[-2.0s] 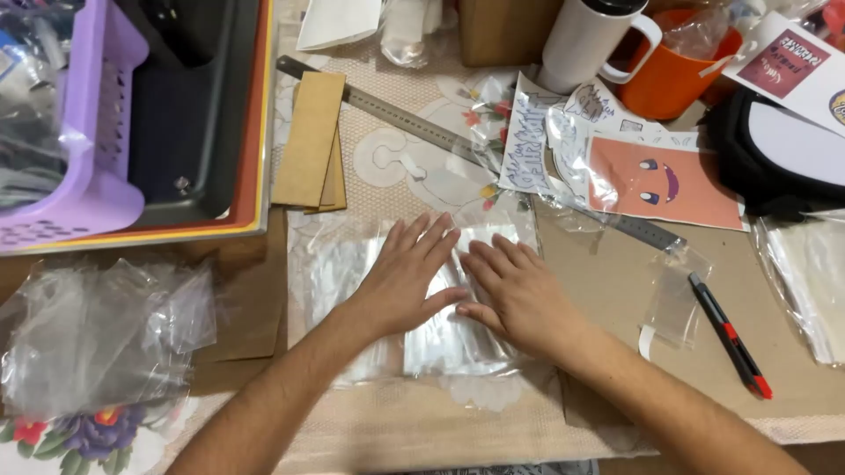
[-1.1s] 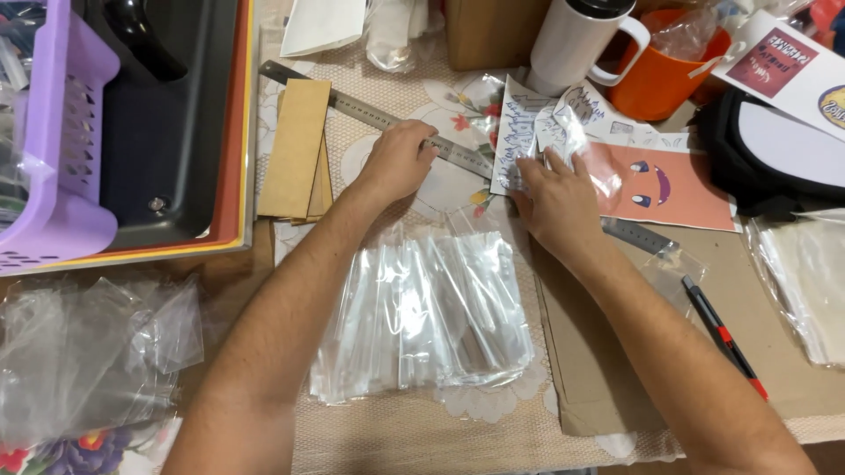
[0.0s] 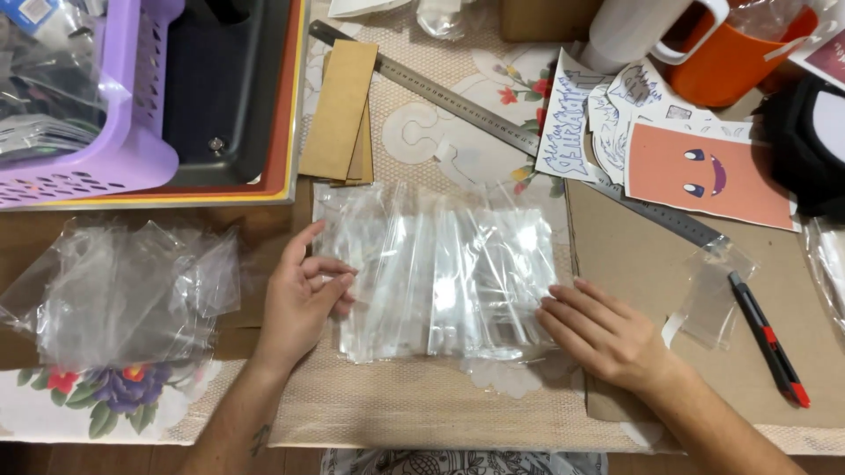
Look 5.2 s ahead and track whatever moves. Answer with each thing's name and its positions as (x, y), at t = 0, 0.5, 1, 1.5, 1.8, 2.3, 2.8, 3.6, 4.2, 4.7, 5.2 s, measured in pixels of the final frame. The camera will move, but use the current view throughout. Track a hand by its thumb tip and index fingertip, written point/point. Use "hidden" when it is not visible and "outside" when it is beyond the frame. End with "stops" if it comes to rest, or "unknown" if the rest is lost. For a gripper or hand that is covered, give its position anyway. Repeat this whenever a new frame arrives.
clear plastic sheet: (442, 270) (485, 274) (539, 252) (546, 252) (546, 249) (546, 249) (546, 249) (546, 249) hidden hidden hidden
clear plastic sheet: hidden hidden (445, 286) (445, 286) (445, 286) (447, 294) (448, 291) (452, 111) (453, 137) (458, 134) (464, 252)
left hand: (346, 281)/(317, 222) (445, 260)/(458, 212) (462, 287)/(448, 222) (473, 291)/(450, 222) (466, 393)/(481, 338) (443, 387)/(442, 341) (337, 294)/(363, 281) (356, 141)/(362, 141) (415, 137)/(427, 115) (463, 162)/(430, 113) (366, 274)/(378, 222)
right hand: (547, 324)/(538, 317) (556, 301)/(533, 281) (442, 288)/(468, 220) (532, 269)/(557, 226) (535, 333)/(533, 293) (478, 371)/(473, 358) (563, 288)/(559, 257) (564, 125)/(554, 132) (520, 113)/(501, 96) (501, 86)/(503, 89) (569, 235)/(539, 238)

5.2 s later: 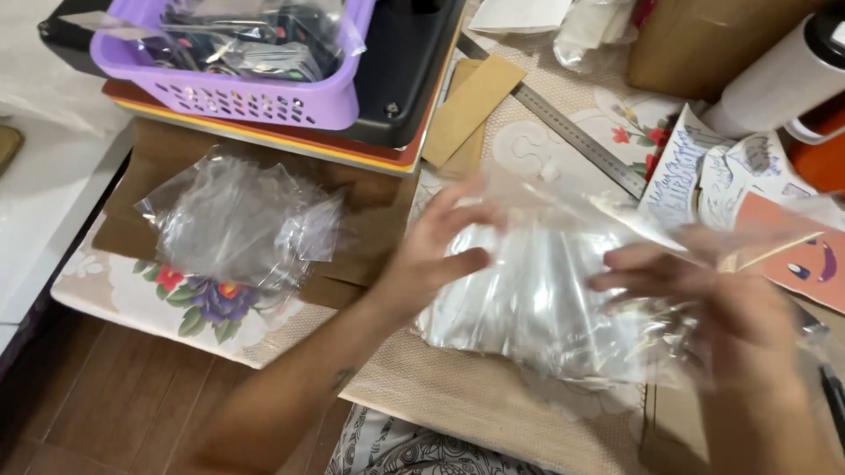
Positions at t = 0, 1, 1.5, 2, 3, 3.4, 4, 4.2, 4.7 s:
clear plastic sheet: hidden (635, 277) (659, 230) (584, 144) (550, 155) stops
clear plastic sheet: (594, 257) (239, 239) stops
clear plastic sheet: hidden hidden hidden (524, 288) (528, 283) (543, 260) (545, 262) (537, 276) (523, 280)
right hand: (693, 271)/(659, 267) (649, 284)/(690, 250) (718, 272)/(715, 262) (695, 152)/(699, 148) (561, 287)/(579, 251) (616, 224)/(617, 217) (628, 233)/(616, 219) (617, 260)/(625, 242) (499, 276)/(519, 222)

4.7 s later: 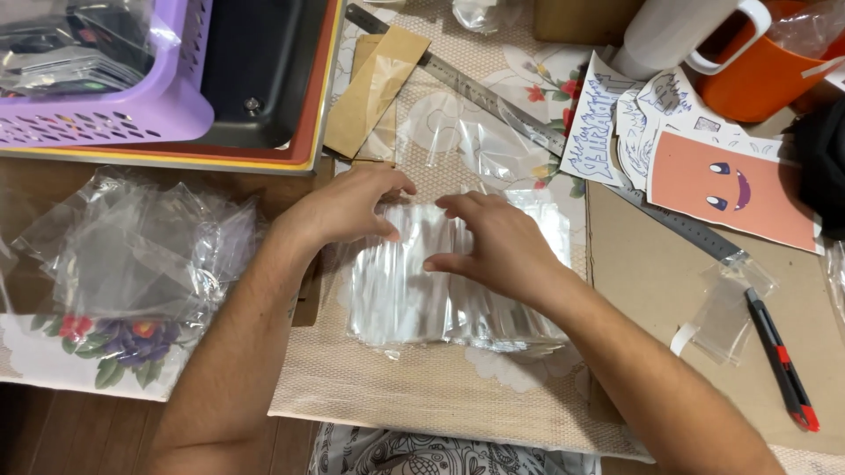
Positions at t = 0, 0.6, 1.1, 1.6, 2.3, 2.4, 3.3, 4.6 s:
clear plastic sheet: (456, 264) (444, 226) (479, 122) (463, 133) (477, 137) stops
left hand: (395, 236)/(410, 195) (403, 238)/(411, 201) (387, 87)/(392, 78) (380, 113)/(381, 65) (484, 344)/(493, 325) (476, 335)/(484, 322) (432, 341)/(439, 330) (497, 263)/(505, 266)
right hand: (429, 265)/(442, 205) (471, 144)/(468, 141) (568, 82)/(568, 89) (536, 101)/(553, 90) (534, 359)/(504, 258) (548, 373)/(503, 264) (519, 332)/(503, 320) (549, 262)/(559, 246)

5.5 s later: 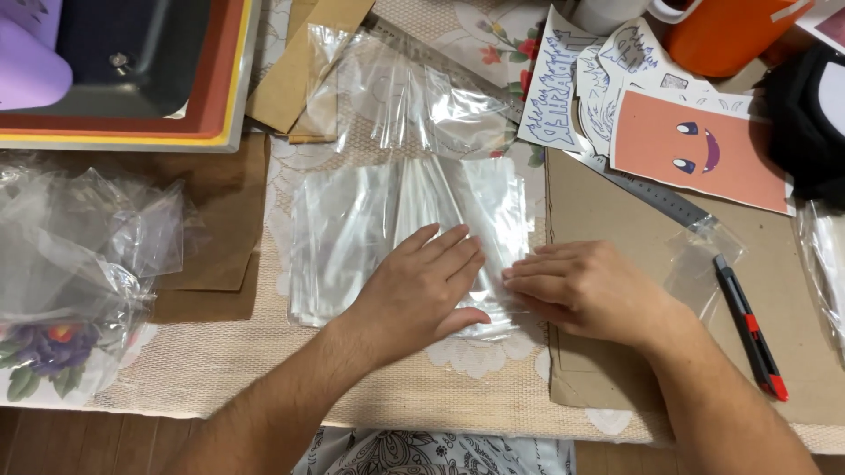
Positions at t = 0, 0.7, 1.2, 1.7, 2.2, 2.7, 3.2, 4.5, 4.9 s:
left hand: (487, 318)/(482, 256) (371, 214)/(378, 191) (459, 262)/(484, 241) (456, 255)/(457, 252) (456, 251)/(478, 238) (486, 290)/(492, 269) (470, 271)/(475, 265) (483, 289)/(480, 278) (474, 276)/(474, 274)
right hand: (511, 304)/(499, 288) (514, 311)/(491, 278) (519, 286)/(517, 276) (525, 257)/(550, 240) (522, 288)/(507, 279) (514, 278)/(523, 274) (511, 278)/(517, 231) (518, 273)/(507, 266) (516, 275)/(514, 267)

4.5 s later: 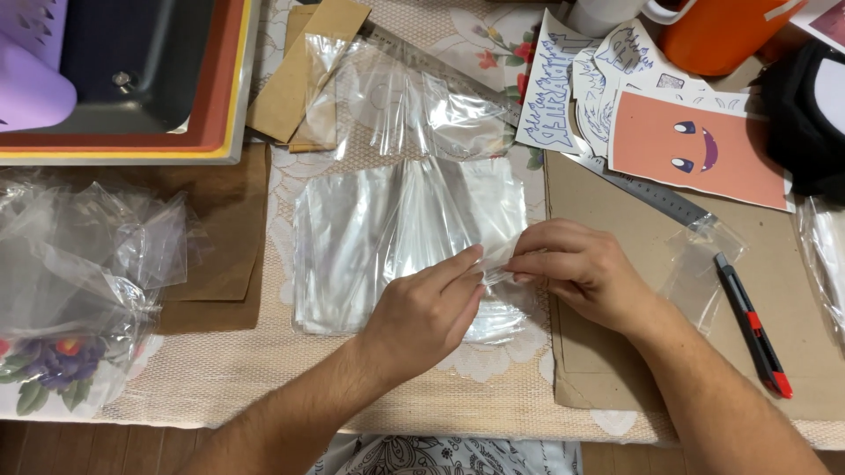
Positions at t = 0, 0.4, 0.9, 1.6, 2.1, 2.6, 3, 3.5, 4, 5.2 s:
left hand: (482, 290)/(480, 279) (473, 277)/(474, 275) (459, 271)/(492, 255) (460, 271)/(471, 262) (472, 273)/(482, 258) (481, 284)/(483, 274) (469, 271)/(469, 267) (469, 268)/(470, 263) (475, 277)/(475, 272) (488, 288)/(488, 280)
right hand: (517, 274)/(506, 267) (515, 276)/(513, 267) (520, 270)/(516, 269) (517, 281)/(521, 257) (515, 274)/(501, 270) (510, 273)/(511, 277) (511, 273)/(523, 254) (513, 304)/(500, 289) (516, 284)/(502, 279) (510, 283)/(510, 294)

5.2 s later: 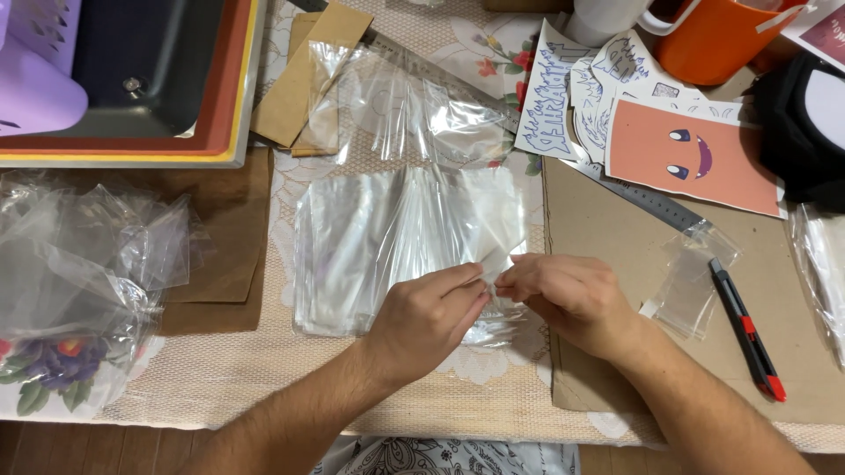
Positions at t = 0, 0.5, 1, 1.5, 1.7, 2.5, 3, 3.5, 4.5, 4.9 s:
bunch of clear plastic bags: (411, 249) (416, 254) (423, 257) (492, 213) (492, 149) (422, 99) (418, 95) (417, 102) (409, 94) (409, 94)
left hand: (487, 292)/(486, 284) (501, 307)/(501, 304) (472, 293)/(461, 211) (406, 248)/(431, 215) (332, 162)/(387, 146) (349, 85)/(342, 64) (436, 53)/(422, 26) (446, 57)/(434, 51) (444, 199)/(428, 195) (477, 305)/(471, 233)
right hand: (508, 288)/(508, 299) (543, 205)/(492, 249) (492, 255)/(481, 249) (565, 185)/(538, 188) (588, 109)/(564, 93) (478, 95)/(498, 78) (433, 138)/(440, 51) (423, 169)/(423, 90) (449, 232)/(459, 188) (475, 329)/(471, 233)

